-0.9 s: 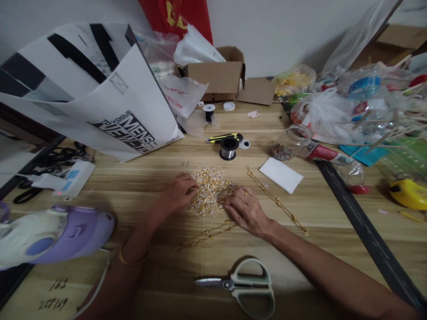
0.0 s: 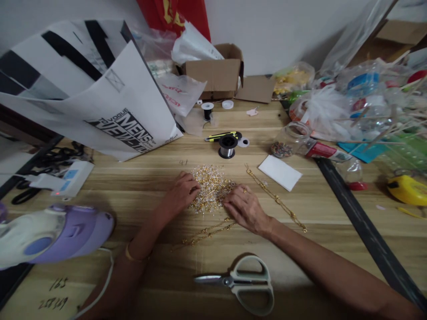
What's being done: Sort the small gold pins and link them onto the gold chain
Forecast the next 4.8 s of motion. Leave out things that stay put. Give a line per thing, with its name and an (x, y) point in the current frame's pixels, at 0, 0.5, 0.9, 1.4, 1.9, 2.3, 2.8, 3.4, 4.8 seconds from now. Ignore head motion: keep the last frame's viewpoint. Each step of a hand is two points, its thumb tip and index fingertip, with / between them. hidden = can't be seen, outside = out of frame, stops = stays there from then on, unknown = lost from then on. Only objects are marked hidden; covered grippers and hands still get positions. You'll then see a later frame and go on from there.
left hand: (199, 189)/(200, 192) (198, 188)/(197, 191) (198, 188)/(200, 191) (202, 189)/(202, 193) (205, 187)/(205, 191) (206, 188)/(206, 191) (206, 189)/(206, 193) (206, 188)/(207, 191) (223, 203)/(221, 201)

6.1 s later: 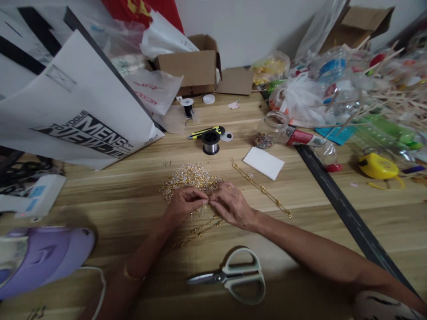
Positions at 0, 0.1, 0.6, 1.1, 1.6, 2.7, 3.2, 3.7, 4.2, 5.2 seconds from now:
right hand: (213, 203)/(212, 204) (213, 203)/(212, 205) (213, 203)/(211, 205) (213, 204)/(211, 206) (213, 203)/(212, 205) (213, 203)/(212, 205) (213, 203)/(212, 205) (213, 201)/(213, 204) (212, 201)/(211, 204) (222, 192)/(216, 192)

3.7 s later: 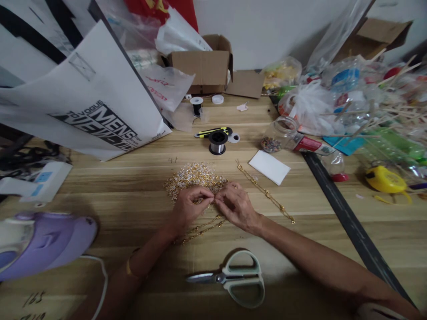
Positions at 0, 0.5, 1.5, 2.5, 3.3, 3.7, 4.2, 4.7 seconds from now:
right hand: (218, 200)/(218, 203) (217, 200)/(216, 203) (229, 192)/(223, 192) (225, 191)/(225, 185) (217, 202)/(214, 202) (216, 203)/(214, 203) (218, 203)/(215, 203) (219, 203)/(217, 205)

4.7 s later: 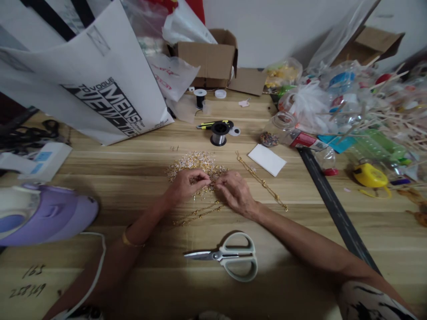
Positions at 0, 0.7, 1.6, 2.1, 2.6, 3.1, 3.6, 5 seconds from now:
right hand: (219, 186)/(217, 188) (221, 182)/(219, 184) (221, 181)/(220, 184) (220, 183)/(218, 186) (216, 187)/(215, 186) (217, 187)/(214, 188) (217, 187)/(214, 187) (223, 177)/(222, 179)

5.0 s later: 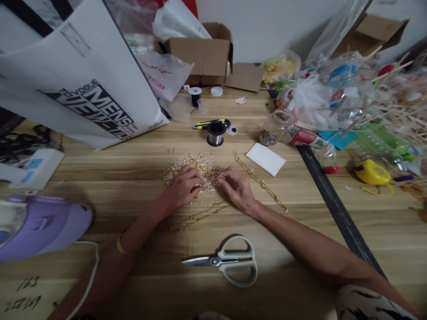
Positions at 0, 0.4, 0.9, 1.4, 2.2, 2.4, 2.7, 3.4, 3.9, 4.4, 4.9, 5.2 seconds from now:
left hand: (202, 186)/(205, 187) (201, 187)/(202, 190) (197, 181)/(198, 182) (197, 183)/(197, 187) (197, 181)/(201, 182) (198, 182)/(198, 184) (195, 179)/(196, 181) (196, 183)/(197, 186) (198, 180)/(205, 177) (196, 178)/(202, 175) (194, 175)/(197, 174) (193, 175)/(195, 176)

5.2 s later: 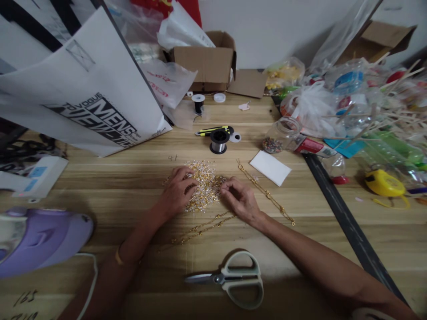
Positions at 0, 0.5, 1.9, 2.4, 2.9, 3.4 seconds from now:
left hand: (196, 185)/(198, 186) (192, 183)/(198, 180) (191, 180)/(195, 179) (192, 181)/(194, 182) (191, 179)/(190, 181) (191, 180)/(198, 176)

